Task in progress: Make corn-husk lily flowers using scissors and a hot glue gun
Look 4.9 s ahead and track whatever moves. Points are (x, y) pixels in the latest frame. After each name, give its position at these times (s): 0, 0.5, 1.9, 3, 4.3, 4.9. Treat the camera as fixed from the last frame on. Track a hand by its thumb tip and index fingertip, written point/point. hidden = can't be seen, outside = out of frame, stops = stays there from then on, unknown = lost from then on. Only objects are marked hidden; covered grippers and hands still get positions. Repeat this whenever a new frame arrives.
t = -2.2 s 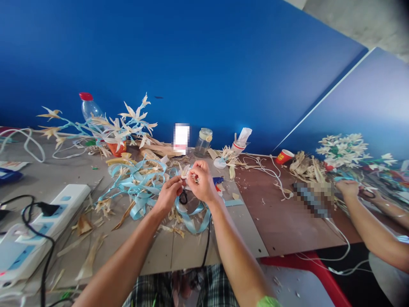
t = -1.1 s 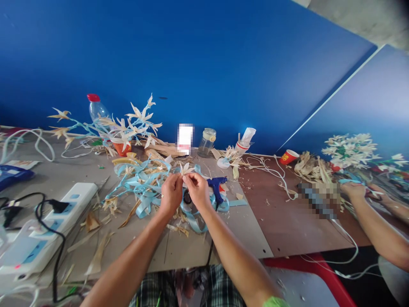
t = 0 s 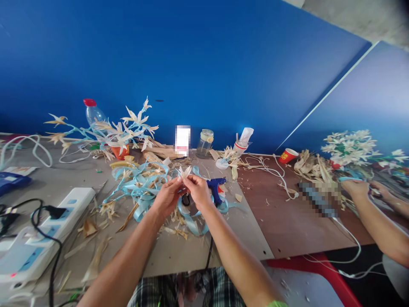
small corn-husk lily flower: (185, 173) (183, 173) (184, 175) (189, 179) (184, 174) (140, 154)
left hand: (183, 179)/(186, 181) (182, 180)/(181, 180) (185, 181)/(183, 182) (189, 188)/(187, 186) (186, 182)/(181, 183) (147, 165)/(142, 166)
right hand: (184, 178)/(184, 183) (189, 176)/(188, 178) (194, 174)/(197, 180) (194, 176)/(195, 182) (194, 174)/(194, 180) (191, 181)/(187, 179)

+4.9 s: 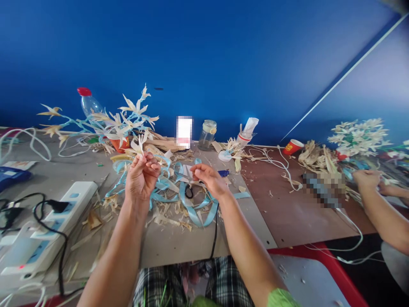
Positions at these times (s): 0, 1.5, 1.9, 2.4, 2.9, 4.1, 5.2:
small corn-husk lily flower: (140, 146) (184, 167) (183, 167) (183, 167) (181, 165) (181, 165) (184, 166)
blue hot glue gun: (223, 174) (223, 174) (223, 174) (223, 174) (223, 174) (223, 174) (218, 181)
left hand: (148, 157)/(143, 159) (185, 173)/(181, 175) stops
right hand: (195, 174)/(190, 172) (205, 171)/(201, 171) (200, 169)/(197, 171) (203, 172)/(195, 170) (203, 168)/(199, 165) (213, 164)/(212, 159) (218, 174)/(222, 176)

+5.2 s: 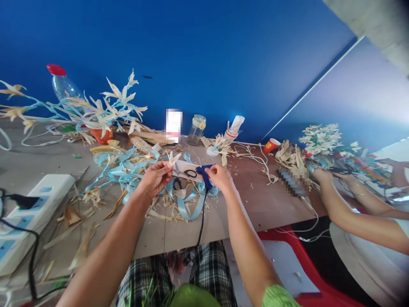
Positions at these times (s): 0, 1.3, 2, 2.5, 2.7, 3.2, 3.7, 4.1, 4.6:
blue hot glue gun: (205, 175) (217, 162) (209, 160) (229, 156) (217, 159) (217, 158) (206, 166) (200, 171) (196, 171)
wide pale corn-husk sheet: (187, 170) (195, 169) (193, 171) (199, 172) (194, 174) (184, 173) (185, 162) (184, 164) (180, 165)
right hand: (205, 168)/(209, 170) (217, 168)/(221, 165) (211, 168)/(212, 160) (229, 159)/(223, 159) (221, 161)/(217, 159) (216, 160)/(205, 155) (197, 172)/(193, 172) (189, 176)/(187, 178) (187, 177)/(186, 179)

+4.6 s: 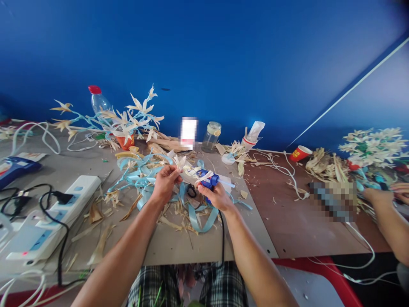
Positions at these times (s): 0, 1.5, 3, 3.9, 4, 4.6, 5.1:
small corn-husk lily flower: (180, 163) (180, 163) (179, 162) (175, 161) (175, 161) (172, 159) (172, 160)
blue hot glue gun: (208, 181) (209, 180) (218, 178) (217, 177) (216, 177) (220, 172) (203, 180)
left hand: (183, 169)/(180, 171) (182, 169)/(179, 170) (181, 168)/(178, 169) (179, 168)/(176, 168) (179, 167)/(177, 168) (174, 165)/(172, 166) (176, 167)/(173, 167)
right hand: (198, 186)/(198, 187) (199, 185)/(196, 179) (206, 181)/(204, 179) (209, 179)/(206, 184) (209, 180)/(205, 184) (213, 175)/(217, 175) (203, 177)/(202, 174)

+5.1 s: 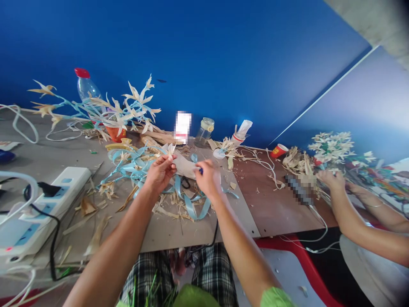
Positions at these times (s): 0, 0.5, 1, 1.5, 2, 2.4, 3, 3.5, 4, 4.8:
small corn-husk lily flower: (170, 152) (170, 153) (172, 155) (175, 160) (179, 157) (182, 157) (188, 162) (190, 163) (185, 157) (195, 164)
blue hot glue gun: (201, 171) (211, 178) stops
wide pale corn-husk sheet: (185, 166) (179, 160) (188, 168) (186, 164) (201, 179) stops
small corn-husk petal: hidden hidden hidden hidden (217, 155) (216, 144) (203, 166) (200, 164) (204, 160) (200, 163)
left hand: (174, 159)/(171, 159) (174, 159)/(173, 159) (177, 160)/(175, 161) (179, 164)/(177, 163) (181, 162)/(177, 163) (183, 164)/(180, 164) (186, 169)/(185, 169) (190, 170)/(188, 171) (187, 166)/(183, 168) (194, 175)/(189, 177)
right hand: (198, 170)/(197, 166) (181, 173)/(183, 171) (192, 169)/(196, 171) (196, 167)/(199, 168) (222, 154)/(223, 154) (229, 152)/(228, 152) (209, 163)/(208, 163) (203, 162)/(204, 164) (206, 158)/(206, 161) (203, 161)/(203, 166)

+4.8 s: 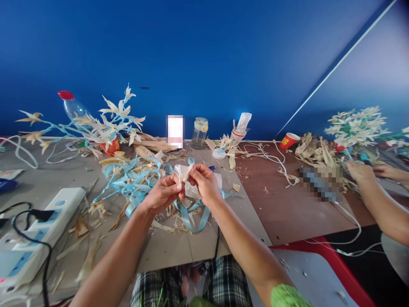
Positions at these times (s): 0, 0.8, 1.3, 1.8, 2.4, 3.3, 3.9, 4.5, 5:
small corn-husk petal: (188, 171) (186, 180) (190, 176) (190, 170) (192, 170) hidden hidden hidden hidden
left hand: (182, 186)/(179, 188) (182, 182)/(181, 182) (185, 183)/(181, 184) (184, 178)/(178, 180) (185, 179)/(179, 181) (189, 183)/(184, 184) (188, 182)/(183, 184) (180, 176)/(176, 181) (178, 179)/(179, 185)
right hand: (190, 169)/(192, 174) (192, 177)/(193, 179) (195, 174)/(196, 175) (194, 168)/(195, 170) (196, 168)/(196, 171) (191, 174)/(189, 175) (191, 173)/(190, 174) (192, 171)/(192, 173) (181, 177)/(182, 182)

